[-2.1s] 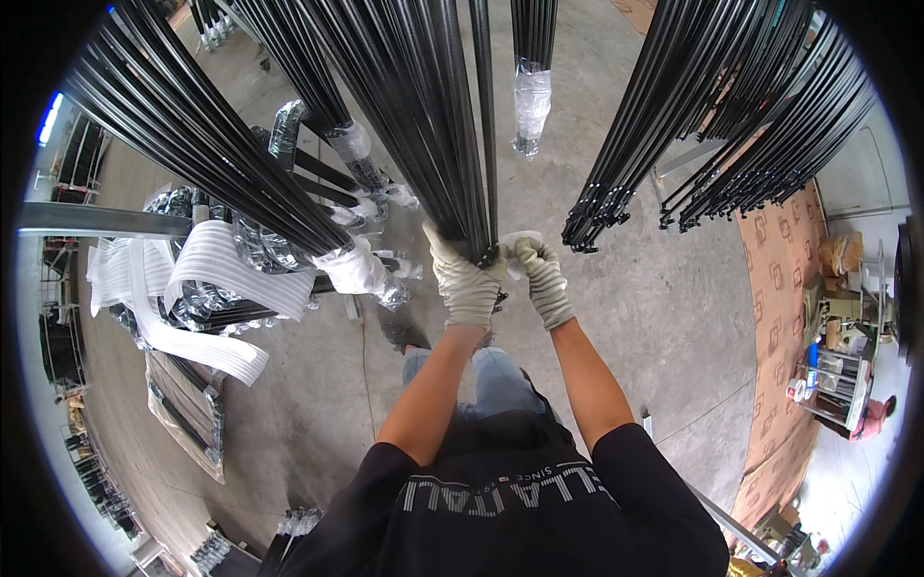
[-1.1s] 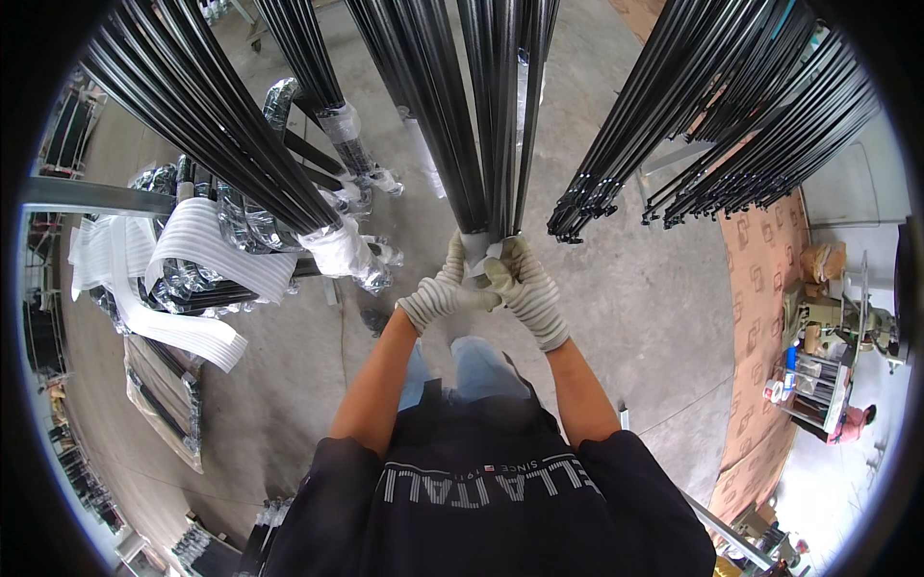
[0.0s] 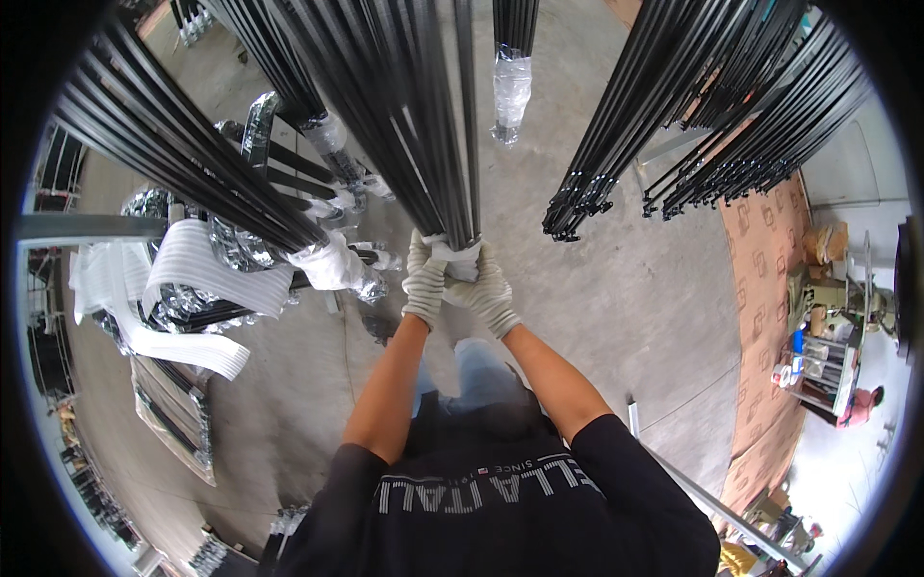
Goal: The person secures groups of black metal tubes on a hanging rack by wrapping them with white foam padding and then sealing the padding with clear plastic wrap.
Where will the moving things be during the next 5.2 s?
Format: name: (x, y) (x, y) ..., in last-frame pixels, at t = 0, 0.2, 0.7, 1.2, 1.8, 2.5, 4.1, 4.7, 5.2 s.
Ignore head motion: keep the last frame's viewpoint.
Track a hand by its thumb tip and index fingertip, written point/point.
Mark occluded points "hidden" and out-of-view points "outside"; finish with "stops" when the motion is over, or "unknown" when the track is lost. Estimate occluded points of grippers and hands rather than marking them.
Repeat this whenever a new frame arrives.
bundle of black metal tubes: (407, 115) (327, 114) (248, 233) (308, 123) outside outside (440, 56) (260, 71) (259, 63)
white foam strip: (456, 258) (436, 267) (405, 300) (434, 282) (462, 246) (464, 231) (471, 235) stops
white foam strip: (209, 270) (209, 270) (209, 270) (209, 270) (209, 270) (200, 265) (588, 389) (577, 219) (506, 249)
left hand: (438, 243)/(424, 223) (416, 255)/(406, 237) (374, 284)/(378, 273) (400, 280)/(403, 274) (445, 248)/(435, 222) (156, 290)/(166, 290) (399, 263)/(405, 249) (393, 212)/(379, 194) (382, 223)/(379, 213)
right hand: (438, 275)/(456, 241) (428, 284)/(448, 248) (457, 336)/(469, 283) (427, 295)/(445, 254) (473, 239)/(458, 238) (494, 220)/(493, 203) (651, 389)/(664, 371) (456, 197)/(444, 194) (501, 248)/(487, 230)

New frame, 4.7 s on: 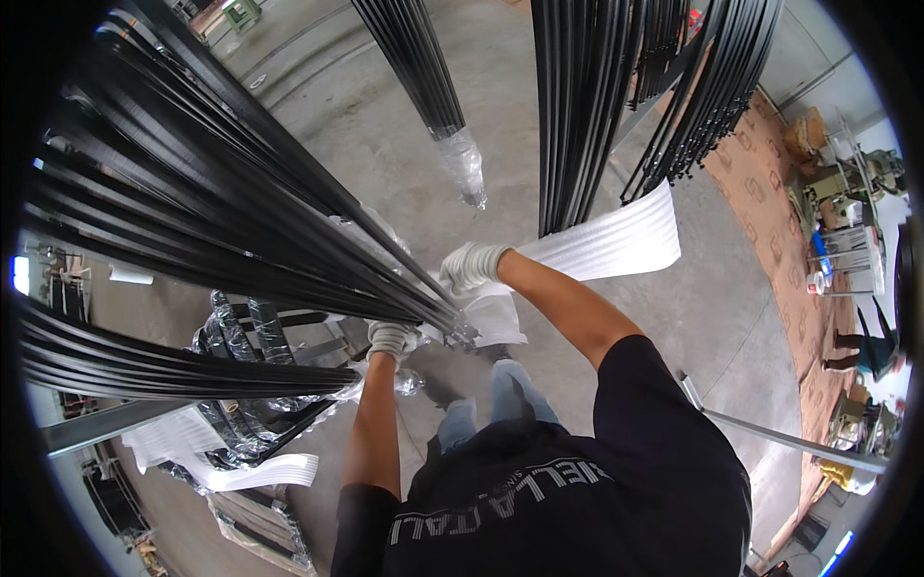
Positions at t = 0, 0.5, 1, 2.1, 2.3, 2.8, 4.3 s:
bundle of black metal tubes: (245, 224) (244, 233) (304, 208) (453, 177) (456, 177) (446, 172) (308, 293)
white foam strip: (577, 252) (522, 306) (473, 362) (492, 351) (488, 344) (441, 324) (479, 329)
left hand: (411, 304)/(393, 290) (406, 323)/(400, 314) (402, 352)/(429, 339) (469, 306)/(469, 298) (439, 344)/(435, 336) (486, 339)/(459, 319) (442, 348)/(439, 324)
right hand: (463, 282)/(452, 281) (515, 321)/(500, 305) (418, 370)/(418, 366) (507, 336)/(500, 295) (499, 337)/(480, 297) (502, 300)/(499, 287) (549, 303)/(555, 300)

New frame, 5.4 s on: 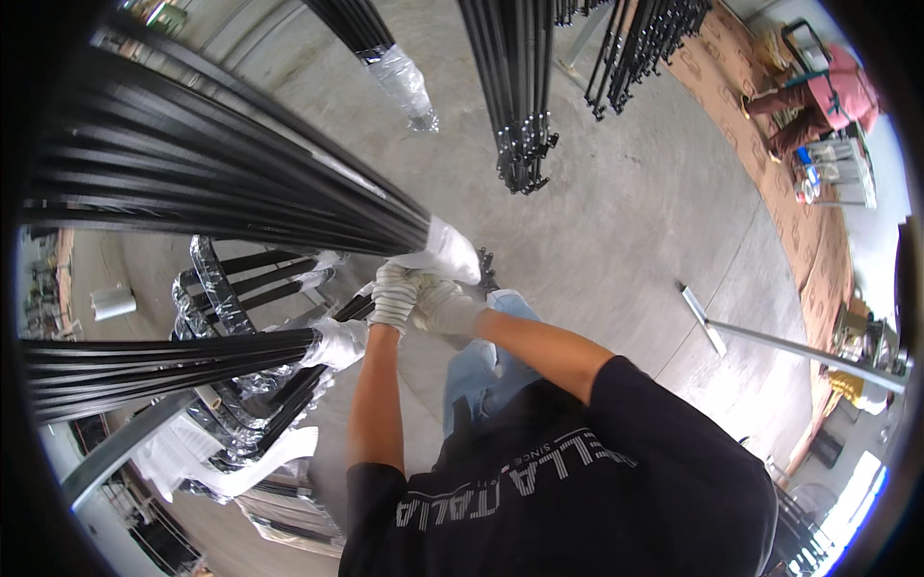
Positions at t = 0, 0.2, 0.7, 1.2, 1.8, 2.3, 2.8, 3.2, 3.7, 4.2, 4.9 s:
bundle of black metal tubes: (231, 173) (297, 155) (405, 81) (420, 16) outside outside outside (250, 167) (220, 171) (193, 175) (166, 233)
white foam strip: (448, 255) (462, 265) (462, 258) (467, 245) (475, 235) (477, 233) (480, 230) (422, 260) (412, 270) (403, 279) (453, 292)
roll of clear plastic wrap: (209, 398) (209, 398) (209, 398) (209, 398) (209, 398) (202, 383) (380, 410) hidden hidden hidden (471, 228)
left hand: (418, 272)/(417, 266) (435, 266)/(435, 259) (430, 263)/(419, 263) (431, 252)/(441, 240) (489, 277)/(461, 227) (501, 261)/(478, 215) (495, 283)/(478, 243) (497, 288)/(477, 253) (585, 294)/(582, 261) (465, 264)/(460, 243) (447, 252)/(442, 227)
right hand: (415, 313)/(409, 296) (484, 300)/(487, 269) (460, 271)/(455, 222) (467, 259)/(459, 229) (434, 397)/(431, 365) (218, 391)/(197, 380) (386, 387)/(359, 378) (503, 303)/(517, 280) (502, 246)/(500, 240) (448, 274)/(448, 276) (471, 216)/(457, 204)

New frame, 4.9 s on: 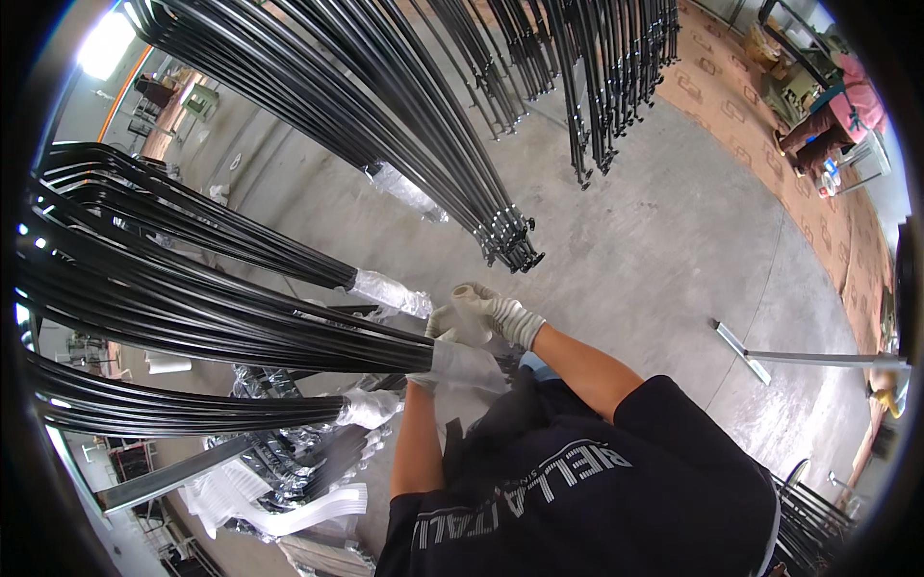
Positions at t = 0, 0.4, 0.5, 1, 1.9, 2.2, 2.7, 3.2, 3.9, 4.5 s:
bundle of black metal tubes: (231, 314) (230, 340) (235, 336) (230, 351) (244, 345) (245, 333) (239, 314) (214, 274) (229, 265) (298, 264)
white foam strip: (462, 364) (465, 370) (468, 370) (472, 382) (475, 375) (473, 370) (475, 368) (452, 354) (441, 368) (428, 383)
roll of clear plastic wrap: (471, 310) (458, 312) (461, 311) (462, 319) (463, 321) (470, 327) (464, 321) (445, 309) (413, 388) (380, 361)
left hand: (454, 331)/(451, 310) (447, 331)/(444, 323) (449, 328)/(445, 323) (445, 336)/(442, 326) (438, 337)/(433, 339) (418, 347)/(425, 341) (441, 345)/(432, 343) (387, 339)/(375, 327) (441, 400)/(413, 367) (401, 368)/(401, 340)
right hand: (468, 301)/(460, 290) (458, 315)/(451, 298) (457, 315)/(451, 298) (461, 302)/(454, 302) (456, 330)/(453, 321) (459, 326)/(464, 318) (456, 337)/(451, 314) (440, 321)/(435, 298) (422, 401)/(417, 360) (418, 373)/(402, 345)

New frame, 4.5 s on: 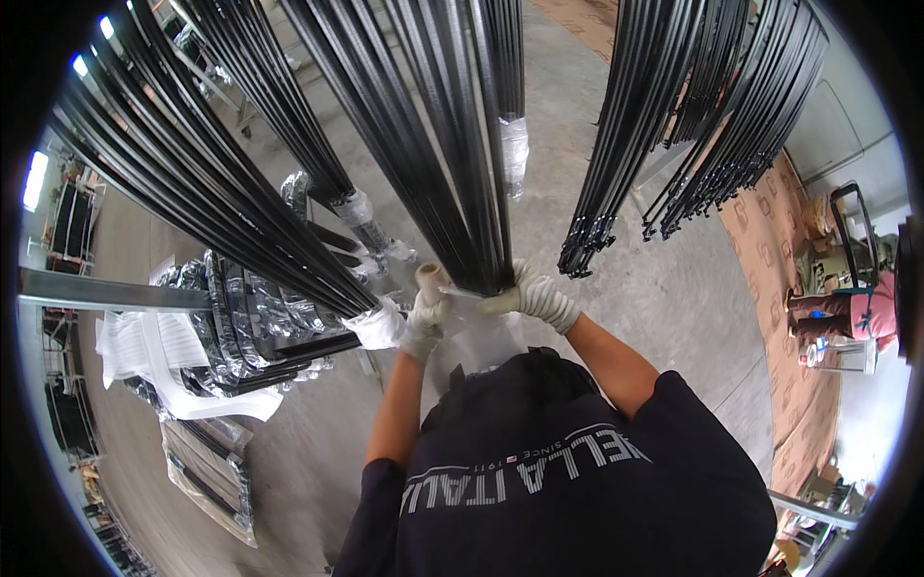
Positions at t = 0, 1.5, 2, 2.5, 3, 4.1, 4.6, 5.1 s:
bundle of black metal tubes: (426, 144) (481, 127) (422, 145) (387, 138) (409, 132) (382, 109) (374, 109) (394, 116)
white foam strip: (484, 325) (501, 315) (497, 331) (492, 331) (506, 325) (501, 298) (507, 286) (508, 277)
roll of clear plastic wrap: (432, 283) hidden (547, 281) (532, 288) (537, 286) (498, 323) (471, 304) (461, 284)
left hand: (450, 300)/(455, 275) (486, 271)/(497, 268) (488, 283)/(497, 279) (484, 283)/(489, 276) (481, 331)/(488, 297) (473, 286)/(477, 276) (482, 331)/(477, 281) (484, 297)/(477, 276)
right hand: (483, 309)/(475, 277) (525, 232)/(520, 234) (529, 294)/(533, 272) (515, 305)/(515, 291) (524, 296)/(523, 291) (486, 338)/(484, 316) (469, 317)/(470, 291) (494, 288)/(530, 241)

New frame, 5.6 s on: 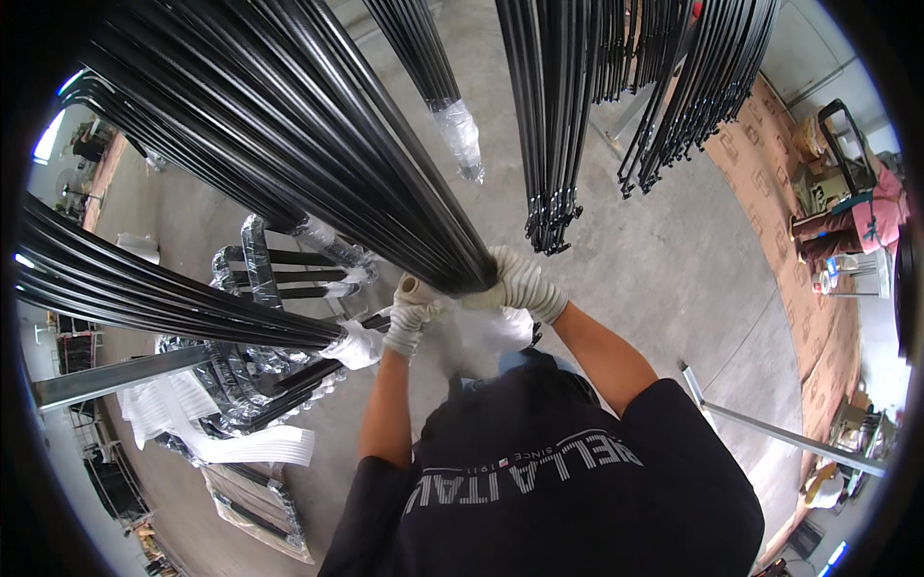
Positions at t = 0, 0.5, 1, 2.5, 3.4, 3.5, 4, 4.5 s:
bundle of black metal tubes: (332, 151) (312, 174) (322, 194) (493, 166) (522, 137) (527, 133) (527, 126) (558, 137)
white foam strip: (494, 320) (506, 303) (508, 317) (507, 276) (514, 273) (513, 273) (512, 277) (527, 284)
roll of clear plastic wrap: (411, 291) (498, 255) (548, 288) (490, 317) (491, 328) (488, 353) (462, 343) hidden
left hand: (451, 299)/(442, 272) (471, 250)/(471, 239) (474, 322)/(480, 304) (500, 327)/(479, 291) (510, 330)/(491, 306) (507, 332)/(481, 322) (486, 349)/(471, 331) (526, 251)/(531, 240)
right hand: (463, 302)/(455, 275) (519, 275)/(521, 251) (530, 295)/(537, 271) (488, 338)/(496, 307) (496, 281)/(497, 249) (489, 283)/(492, 241) (489, 286)/(493, 242) (516, 301)/(516, 268)

